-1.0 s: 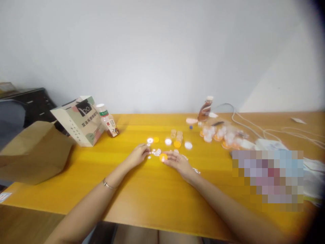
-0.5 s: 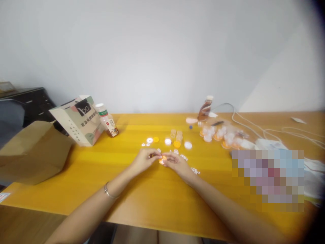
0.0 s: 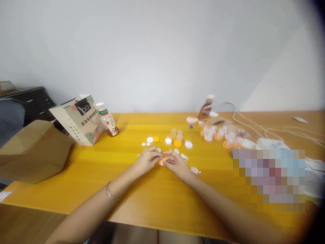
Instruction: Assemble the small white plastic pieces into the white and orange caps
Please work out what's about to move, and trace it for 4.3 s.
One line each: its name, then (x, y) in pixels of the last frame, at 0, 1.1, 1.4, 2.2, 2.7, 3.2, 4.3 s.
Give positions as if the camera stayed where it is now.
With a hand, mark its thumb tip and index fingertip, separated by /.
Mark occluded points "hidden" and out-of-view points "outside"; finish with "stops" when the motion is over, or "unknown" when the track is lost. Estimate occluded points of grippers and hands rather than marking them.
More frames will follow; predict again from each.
orange cap: (164, 161) (163, 159) (163, 159) (165, 154) (166, 154) (166, 156) (164, 158)
white round cap: (168, 141) (168, 141) (168, 141) (155, 149) (160, 153) (162, 157) (161, 157)
left hand: (162, 157)/(164, 159) (159, 151)/(162, 153) (166, 144)/(168, 140) (152, 149)/(156, 145) (160, 156)/(160, 145) (165, 161)/(165, 152) (162, 161)/(164, 157)

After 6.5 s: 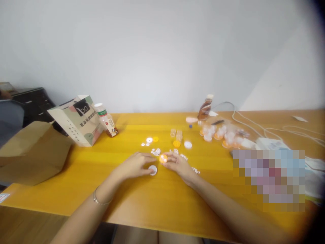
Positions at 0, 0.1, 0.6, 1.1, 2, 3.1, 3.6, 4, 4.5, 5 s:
white round cap: (154, 170) (153, 171) (153, 171) (153, 171) (153, 171) (157, 153) (160, 157) (161, 158) (162, 160) (158, 159)

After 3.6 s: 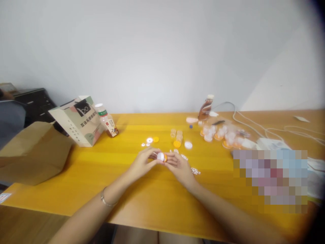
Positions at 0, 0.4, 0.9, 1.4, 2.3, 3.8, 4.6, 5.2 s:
orange cap: (165, 157) (165, 160) (165, 161) (160, 164) (162, 158) (160, 169) (162, 167) (165, 157)
white round cap: (160, 157) (162, 158) (162, 160) (159, 160) (152, 158) (150, 172) (150, 172) (153, 161)
left hand: (161, 162)/(162, 153) (163, 163)/(163, 156) (162, 164)/(164, 159) (156, 161)/(163, 155) (154, 160)/(159, 154) (156, 170)/(161, 168) (155, 168)/(164, 165) (155, 164)/(159, 159)
right hand: (164, 163)/(164, 156) (165, 164)/(163, 158) (165, 165)/(163, 158) (164, 163)/(161, 156) (166, 160)/(164, 153) (162, 169)/(162, 159) (164, 168)/(163, 160) (166, 160)/(165, 153)

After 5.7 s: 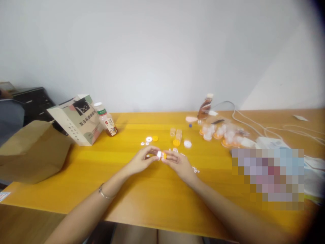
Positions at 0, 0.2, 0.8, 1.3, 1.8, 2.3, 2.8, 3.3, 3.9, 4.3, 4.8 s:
orange cap: (164, 156) (164, 156) (164, 157) (162, 161) (161, 163) hidden hidden hidden hidden hidden hidden
white round cap: (159, 155) (160, 156) (161, 157) (160, 158) (159, 160) (157, 162) (158, 172) (160, 176) stops
white perforated plastic piece: (197, 170) (197, 170) (197, 170) (197, 170) (197, 170) (197, 170) (193, 169) (177, 161) (168, 155) stops
left hand: (158, 157)/(160, 151) (161, 158)/(161, 152) (162, 160)/(162, 157) (158, 161)/(162, 158) (159, 163)/(163, 159) (157, 168)/(160, 161) (155, 178)/(161, 174) (160, 182)/(165, 172) (157, 154)/(159, 153) (156, 152)/(157, 154) (158, 153)/(160, 150)
right hand: (164, 160)/(163, 153) (164, 161)/(162, 152) (163, 161)/(160, 154) (162, 164)/(160, 156) (161, 165)/(158, 158) (165, 163)/(166, 155) (196, 173)/(196, 167) (176, 163)/(180, 161) (167, 155)/(170, 154) stops

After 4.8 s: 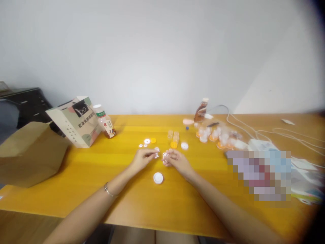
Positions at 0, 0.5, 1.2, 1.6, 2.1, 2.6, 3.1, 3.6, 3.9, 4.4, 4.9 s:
white perforated plastic piece: (165, 157) (163, 161) (163, 160) (162, 157) (162, 158) (161, 158) (161, 159) (166, 152) (169, 150) (168, 152) (163, 155)
small white plastic plate: (156, 155) (161, 159) (162, 159) (161, 157) (161, 157) (160, 158) (160, 159) (166, 160) (166, 162) (160, 160) (161, 155)
left hand: (156, 155)/(158, 152) (158, 157)/(160, 154) (160, 161)/(165, 156) (159, 160)/(163, 150) (160, 161)/(163, 152) (160, 158)/(160, 155) (160, 157)/(160, 156) (159, 156)/(162, 149) (164, 165)/(169, 161) (161, 163)/(162, 164) (159, 155)/(160, 156)
right hand: (165, 157)/(168, 155) (162, 160)/(165, 156) (164, 158)/(166, 157) (163, 159)/(165, 158) (164, 159)/(166, 158) (162, 159)/(164, 159) (162, 158)/(164, 159) (168, 154)/(170, 151) (171, 151)/(171, 149) (169, 153)/(170, 150) (164, 158)/(164, 152)

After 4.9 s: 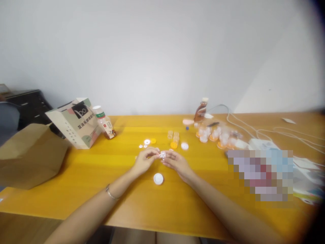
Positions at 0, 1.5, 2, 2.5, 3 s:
white round cap: (158, 179) (158, 179) (160, 168) stops
white perforated plastic piece: (163, 155) (156, 154) (157, 159) (160, 164) (161, 166)
small white plastic plate: (161, 155) (155, 154) (157, 159) (160, 164) (161, 166)
left hand: (159, 156)/(160, 156) (155, 153)/(155, 152) (157, 159)/(159, 157) (159, 164)/(162, 162) (160, 166)/(163, 167)
right hand: (164, 158)/(164, 153) (162, 170)/(164, 161) (160, 173)/(160, 170) stops

